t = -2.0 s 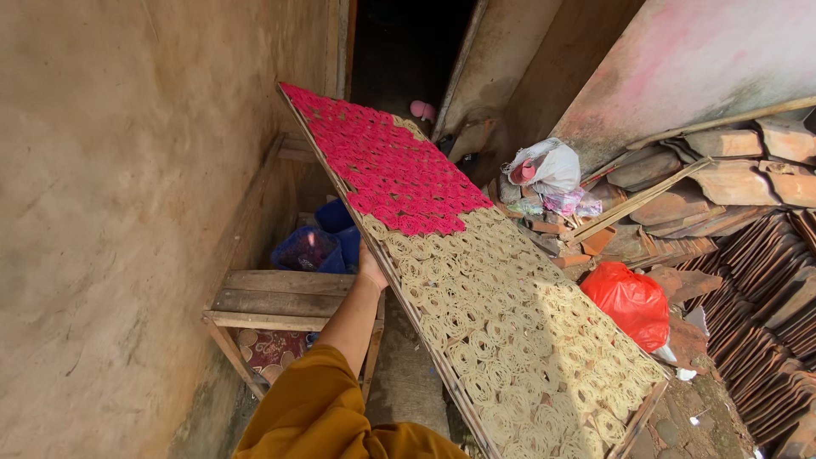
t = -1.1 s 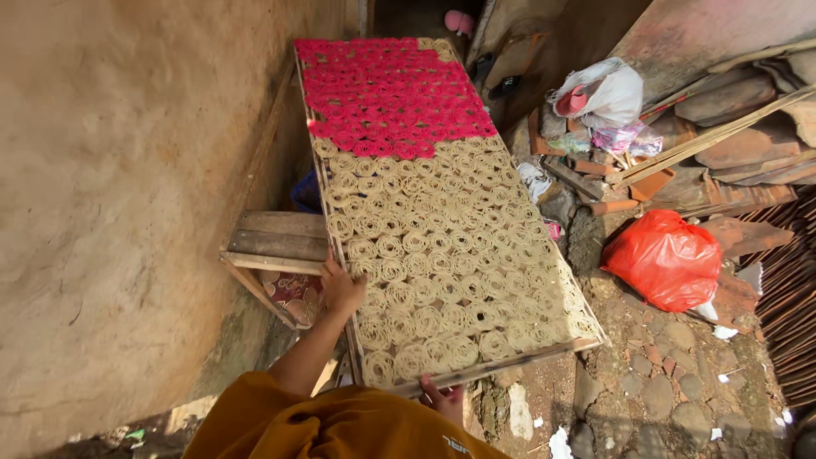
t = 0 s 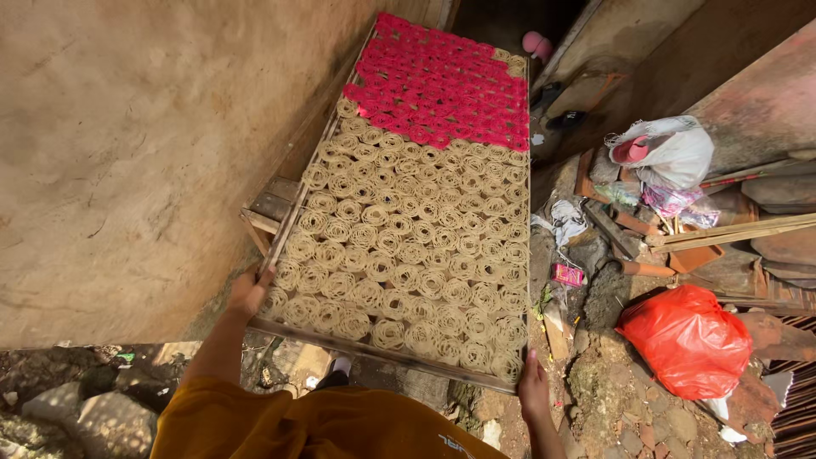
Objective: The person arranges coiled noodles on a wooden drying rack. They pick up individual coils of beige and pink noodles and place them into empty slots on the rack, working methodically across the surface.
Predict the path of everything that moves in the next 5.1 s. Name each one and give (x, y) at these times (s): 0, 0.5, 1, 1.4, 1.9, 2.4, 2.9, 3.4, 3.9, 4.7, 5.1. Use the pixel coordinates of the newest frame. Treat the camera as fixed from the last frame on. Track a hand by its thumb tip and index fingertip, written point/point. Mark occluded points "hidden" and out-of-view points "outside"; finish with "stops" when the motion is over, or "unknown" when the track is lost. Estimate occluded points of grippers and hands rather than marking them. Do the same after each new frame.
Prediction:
wooden drying rack with noodle coils: (421, 172) (393, 156) (398, 162) stops
beige noodle coil: hidden hidden hidden hidden (232, 227) (232, 227) (227, 221) (219, 184) (227, 220) stops
left hand: (279, 261)/(263, 257) (327, 267)/(303, 241) (354, 275)/(326, 254) (358, 283)/(330, 263) (363, 282)/(336, 268) (227, 274)/(204, 273) (203, 260)/(184, 262) (207, 243)/(205, 248) (240, 275)/(218, 268) (257, 281)/(246, 268) (255, 278)/(251, 277)
right hand: (532, 341)/(518, 355) (418, 342)/(418, 348) (446, 321)/(445, 318) (386, 219)/(384, 194) (374, 217)/(364, 189) (257, 223)/(235, 226) (234, 222)/(224, 227) (228, 180)/(217, 177) (266, 229)/(256, 217) (287, 244)/(274, 237) (272, 229)/(265, 223)

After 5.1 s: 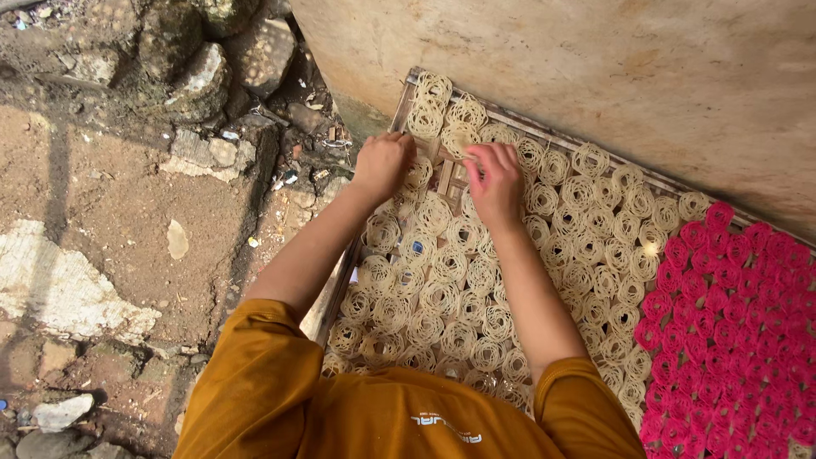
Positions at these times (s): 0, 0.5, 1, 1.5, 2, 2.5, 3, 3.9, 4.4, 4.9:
beige noodle coil: (433, 213) (445, 223) (463, 196) (447, 178) hidden hidden hidden hidden hidden hidden
beige noodle coil: hidden (418, 199) (383, 149) (408, 188) (408, 188) hidden hidden hidden hidden hidden
left hand: (407, 155)/(407, 151) (415, 135)/(414, 133) (378, 142)/(385, 140) (382, 228)/(379, 208) (399, 227)/(396, 214) (371, 248)/(365, 246) (367, 280)/(360, 254) (343, 298)/(351, 277) (349, 285)/(348, 287) (348, 311)/(343, 315)
right hand: (467, 163)/(473, 154) (447, 218)/(451, 218) (472, 197)/(477, 195) (417, 241)/(413, 224) (439, 214)/(437, 202) (405, 258)/(404, 245) (424, 245)/(422, 240) (403, 297)/(392, 282) (421, 302)/(426, 301) (400, 319)/(415, 289)

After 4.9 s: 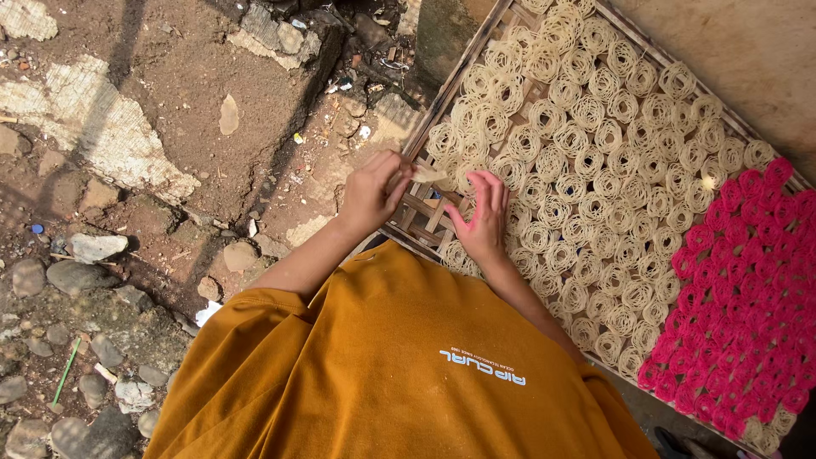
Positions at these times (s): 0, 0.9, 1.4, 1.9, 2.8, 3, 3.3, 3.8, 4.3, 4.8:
beige noodle coil: hidden hidden hidden hidden (471, 183) (511, 153) (484, 202) (453, 155) (470, 135) (479, 100)
left hand: (412, 174)/(408, 175) (411, 256)/(415, 236) (410, 207)/(416, 182) (435, 266)/(446, 260) (445, 221)/(438, 198) (444, 226)/(441, 206) (492, 235)/(484, 189) (463, 165)/(453, 154) (491, 174)/(497, 141) (469, 182)/(480, 162)
right hand: (448, 207)/(471, 180) (449, 168)/(449, 155) (484, 206)/(482, 186) (464, 215)/(460, 205) (470, 191)/(469, 187) (525, 159)/(523, 160) (505, 214)/(500, 212) (464, 206)/(461, 188) (478, 260)/(473, 261) (525, 134)/(522, 122)

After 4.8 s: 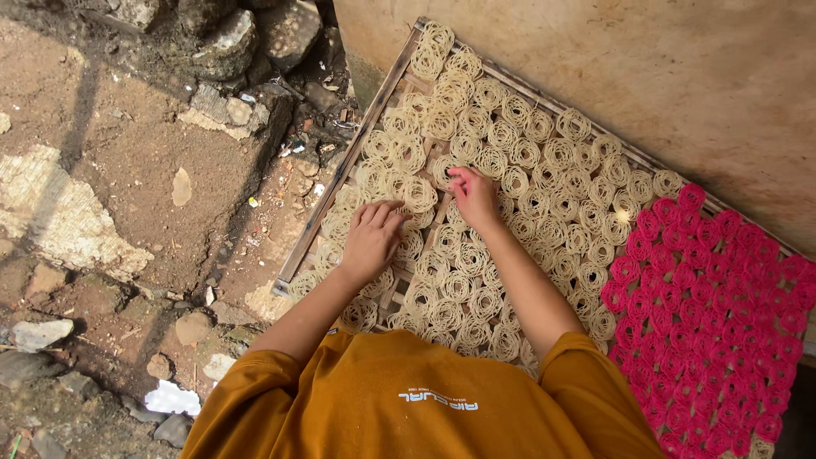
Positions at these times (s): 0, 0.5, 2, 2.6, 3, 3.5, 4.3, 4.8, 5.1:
beige noodle coil: hidden hidden (472, 145) (425, 143) (373, 126) (389, 127) hidden hidden hidden
beige noodle coil: hidden hidden hidden hidden (490, 172) (417, 165) hidden hidden hidden
beige noodle coil: hidden hidden hidden hidden hidden hidden (547, 90) (512, 98) (512, 98)
beige noodle coil: hidden hidden hidden hidden hidden hidden hidden (538, 125) (543, 105)
left hand: (400, 234)/(408, 214) (413, 193)/(420, 176) (441, 113)/(442, 104) (436, 136)/(437, 138) (387, 139)/(387, 127) (387, 125)/(391, 118) (438, 151)/(432, 142) (467, 156)/(470, 143) (482, 153)/(480, 129)
right hand: (453, 183)/(449, 172) (447, 189)/(449, 186) (485, 130)/(479, 131) (495, 108)/(489, 95) (496, 154)/(488, 150) (428, 153)/(425, 157) (540, 93)/(542, 95) (521, 129)/(534, 129) (547, 115)/(553, 114)

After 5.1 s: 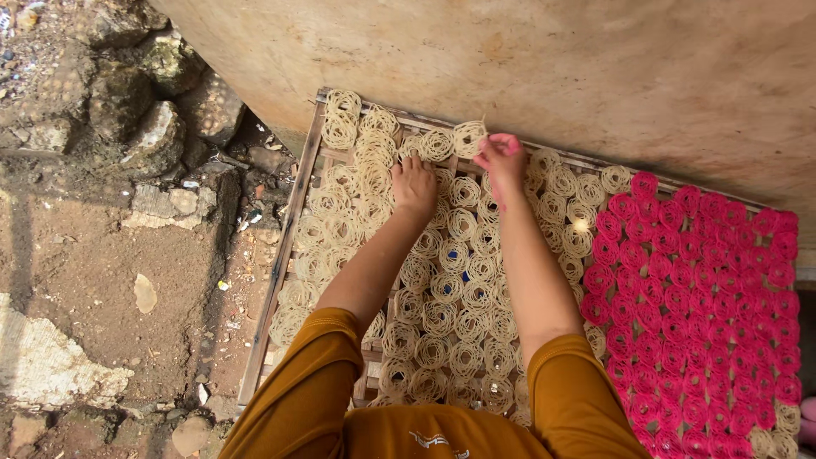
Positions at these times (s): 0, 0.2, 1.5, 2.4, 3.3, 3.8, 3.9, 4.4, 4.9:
left hand: (431, 188)/(422, 164) (440, 180)/(428, 173) (423, 213)/(422, 212) (430, 182)/(426, 168) (407, 252)/(406, 236) (411, 240)/(417, 226) (409, 236)/(413, 223) (416, 246)/(413, 245) (403, 266)/(396, 259)
right hand: (482, 137)/(487, 134) (466, 159)/(481, 150) (484, 176)/(488, 166) (489, 191)/(491, 192) (478, 221)/(476, 219) (437, 282)/(443, 273) (445, 268)/(446, 267) (437, 272)/(450, 265) (467, 256)/(468, 254)

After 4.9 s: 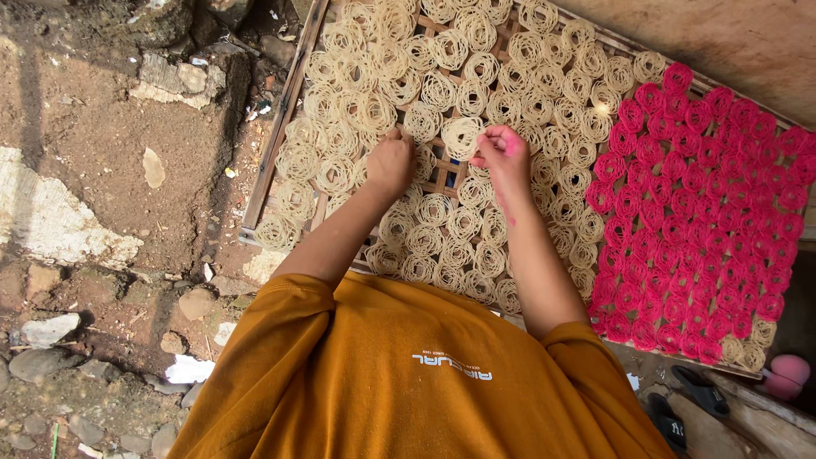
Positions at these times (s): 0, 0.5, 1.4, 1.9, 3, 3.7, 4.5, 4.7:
beige noodle coil: hidden hidden hidden hidden (396, 251) (467, 142) (454, 135) (454, 135)
left hand: (412, 151)/(406, 144) (415, 146)/(413, 131) (411, 175)/(408, 162) (397, 246)/(394, 226) (384, 220)/(380, 208) (384, 250)/(384, 238) (429, 276)/(441, 254) (417, 267)/(427, 251)
right hand: (479, 142)/(479, 141) (432, 208)/(427, 198) (434, 237)/(433, 234) (415, 285)/(420, 270) (390, 270)/(393, 261) (484, 137)/(477, 143) (465, 204)/(476, 184) (444, 230)/(466, 219)

